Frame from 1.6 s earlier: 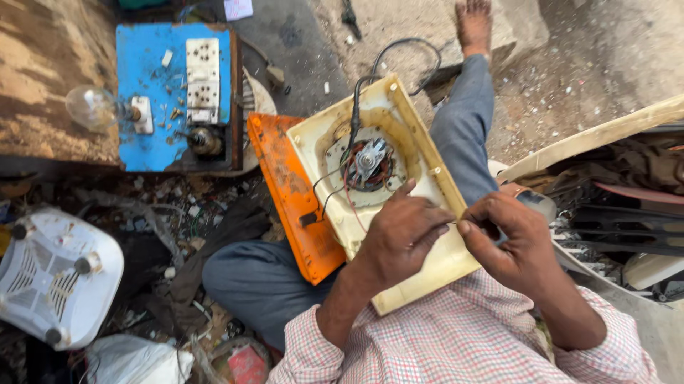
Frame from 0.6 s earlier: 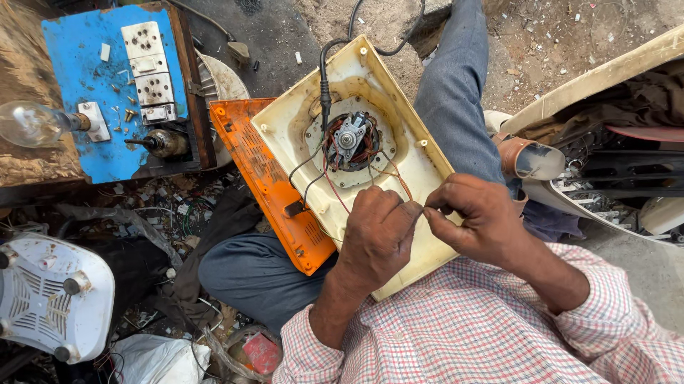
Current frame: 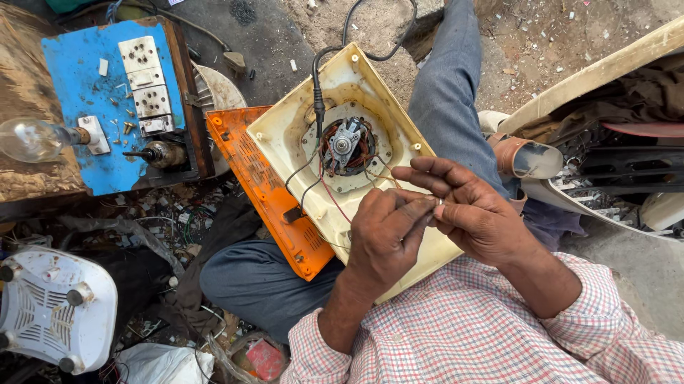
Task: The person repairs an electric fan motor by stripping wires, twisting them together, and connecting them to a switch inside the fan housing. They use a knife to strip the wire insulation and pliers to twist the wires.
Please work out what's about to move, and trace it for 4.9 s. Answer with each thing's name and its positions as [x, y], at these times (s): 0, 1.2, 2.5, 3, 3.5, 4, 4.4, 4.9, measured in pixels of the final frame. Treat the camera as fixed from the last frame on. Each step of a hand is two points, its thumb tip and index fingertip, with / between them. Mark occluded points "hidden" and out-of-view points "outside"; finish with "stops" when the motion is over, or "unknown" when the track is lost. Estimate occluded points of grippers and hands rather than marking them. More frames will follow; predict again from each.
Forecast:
thin motor lead wires: [436, 201] [408, 211] [440, 220] [438, 220] [438, 219] [437, 217] [436, 218] [436, 198]
left hand: [431, 215]/[433, 197] [412, 220]/[400, 202] [437, 234]/[439, 220] [438, 225]/[434, 216] [437, 221]/[434, 213] [436, 220]/[433, 213] [435, 221]/[432, 213] [432, 209]/[435, 196]
right hand: [438, 211]/[414, 162] [438, 206]/[428, 196] [456, 225]/[448, 217] [454, 227]/[447, 218] [453, 226]/[446, 218] [452, 223]/[445, 216] [450, 225]/[444, 216] [446, 207]/[439, 200]

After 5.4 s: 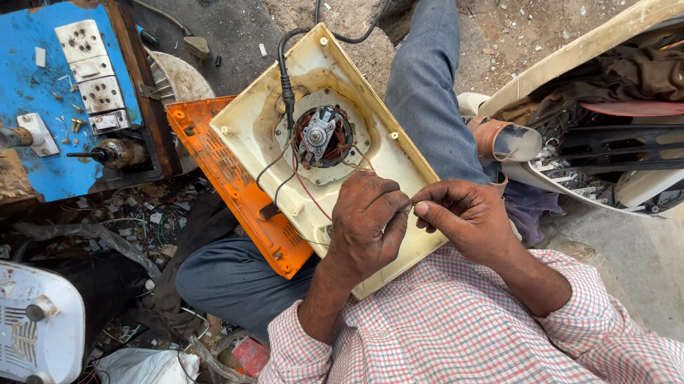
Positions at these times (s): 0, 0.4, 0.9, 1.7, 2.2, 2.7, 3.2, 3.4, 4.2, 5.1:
thin motor lead wires: [409, 203] [403, 198] [383, 198] [369, 220] [386, 216] [398, 209] [402, 206] [402, 207] [406, 201] [404, 200]
left hand: [406, 208]/[405, 200] [400, 201]/[399, 194] [384, 203]/[382, 196] [372, 235]/[362, 224] [388, 220]/[383, 209] [393, 214]/[388, 204] [394, 211]/[389, 206] [396, 215]/[390, 207] [399, 206]/[394, 198] [401, 201]/[392, 198]
right hand: [423, 208]/[418, 201] [421, 203]/[410, 193] [430, 198]/[428, 185] [419, 212]/[412, 203] [400, 227]/[396, 214] [420, 209]/[411, 208] [428, 204]/[420, 194] [428, 197]/[421, 189] [428, 198]/[421, 190] [421, 205]/[421, 194]

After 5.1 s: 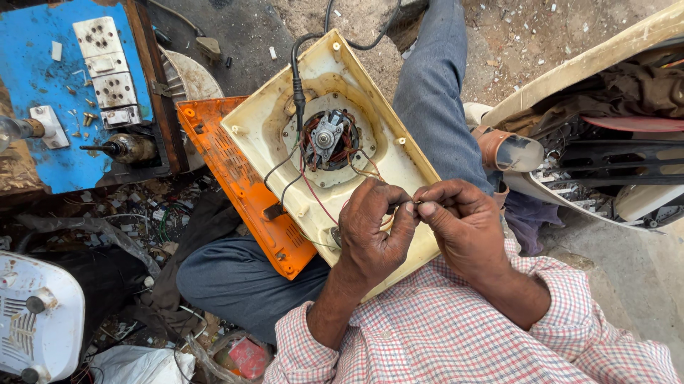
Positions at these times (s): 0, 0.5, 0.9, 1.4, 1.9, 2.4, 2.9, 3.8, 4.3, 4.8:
thin motor lead wires: [413, 203] [404, 202] [408, 201] [411, 197] [409, 194] [405, 198] [411, 200] [405, 190] [379, 201] [379, 201]
left hand: [410, 203]/[402, 199] [403, 204]/[399, 201] [405, 208]/[402, 202] [405, 205]/[405, 194] [405, 199]/[403, 193] [401, 204]/[401, 190] [405, 205]/[404, 196] [382, 237]/[361, 199] outside [252, 334]/[248, 331]
right hand: [429, 208]/[430, 197] [419, 207]/[419, 197] [421, 205]/[420, 195] [427, 200]/[424, 190] [416, 197]/[418, 188] [428, 194]/[422, 178] [431, 203]/[431, 188] [441, 182]/[441, 182] [417, 180]/[415, 184] [436, 168]/[430, 177]

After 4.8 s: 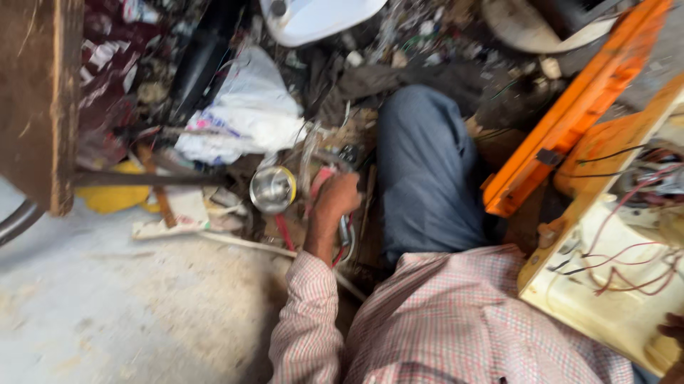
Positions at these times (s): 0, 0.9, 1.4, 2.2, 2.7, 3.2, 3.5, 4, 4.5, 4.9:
thin motor lead wires: [620, 272] outside outside outside [677, 316] [672, 323] [677, 328] outside stops
left hand: [360, 190]/[357, 184] [607, 277]/[633, 263] outside outside outside outside outside outside outside outside
right hand: outside/[676, 316] outside outside outside [674, 332]/[661, 318] [671, 342]/[669, 325] [676, 342]/[672, 330] outside outside outside

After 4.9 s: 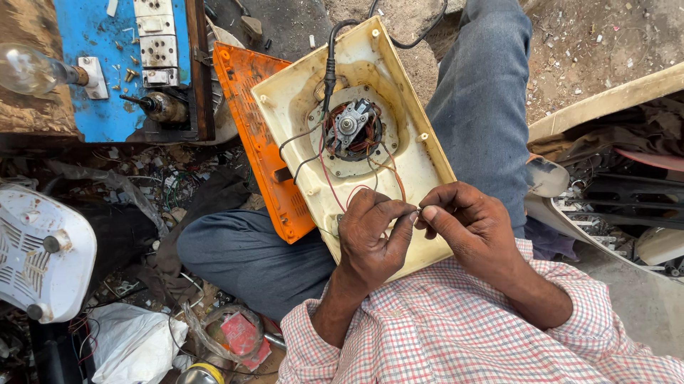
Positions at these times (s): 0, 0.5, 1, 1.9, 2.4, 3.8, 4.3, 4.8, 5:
thin motor lead wires: [416, 210] [376, 201] [417, 209] [420, 214] [421, 210] [419, 207] [423, 212] stops
small metal switch terminal: hidden hidden hidden hidden hidden [459, 191] [430, 212] stops
left hand: [414, 214]/[409, 207] [377, 204]/[373, 200] [414, 216]/[408, 206] [420, 217]/[414, 209] [418, 215]/[420, 209] [416, 212]/[411, 204] [418, 215]/[415, 207] [422, 221]/[419, 212] [422, 221]/[418, 212]
right hand: [431, 213]/[426, 207] [475, 176]/[468, 174] [430, 217]/[427, 210] [427, 221]/[431, 210] [432, 218]/[432, 205] [462, 196]/[453, 175] [451, 206]/[448, 185] [449, 216]/[451, 186] [449, 218]/[455, 182]

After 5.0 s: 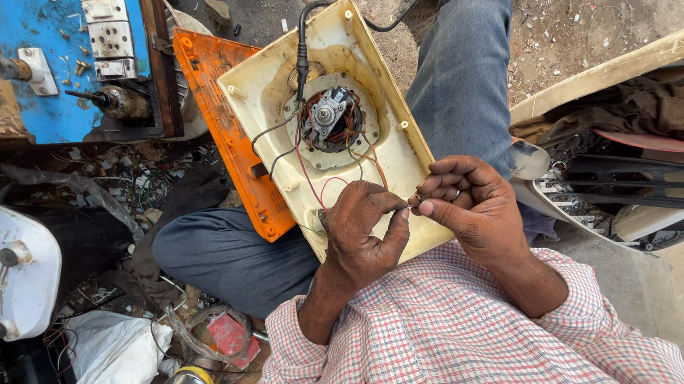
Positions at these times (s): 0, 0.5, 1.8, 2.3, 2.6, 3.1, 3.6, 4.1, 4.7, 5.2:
thin motor lead wires: [407, 205] [409, 205] [400, 205] [357, 212] [370, 207] [398, 202] [395, 199] [397, 199] [398, 187] [398, 193]
small metal switch terminal: [415, 201] [414, 206] [414, 187] [412, 190] [411, 192] [409, 194] [402, 199] [402, 199] [404, 187] [402, 192]
left hand: [404, 212]/[398, 204] [405, 212]/[400, 203] [395, 213]/[389, 204] [343, 210]/[337, 206] [366, 209]/[360, 204] [395, 208]/[388, 203] [392, 206]/[385, 200] [392, 206]/[387, 199] [391, 196]/[391, 184] [389, 197]/[387, 189]
right hand: [431, 207]/[436, 170] [429, 212]/[434, 179] [436, 201]/[436, 190] [413, 192]/[427, 190] [414, 199]/[419, 192] [424, 193]/[417, 178] [422, 202]/[413, 190] [415, 208]/[410, 196] [419, 192]/[415, 175] [414, 197]/[411, 186]

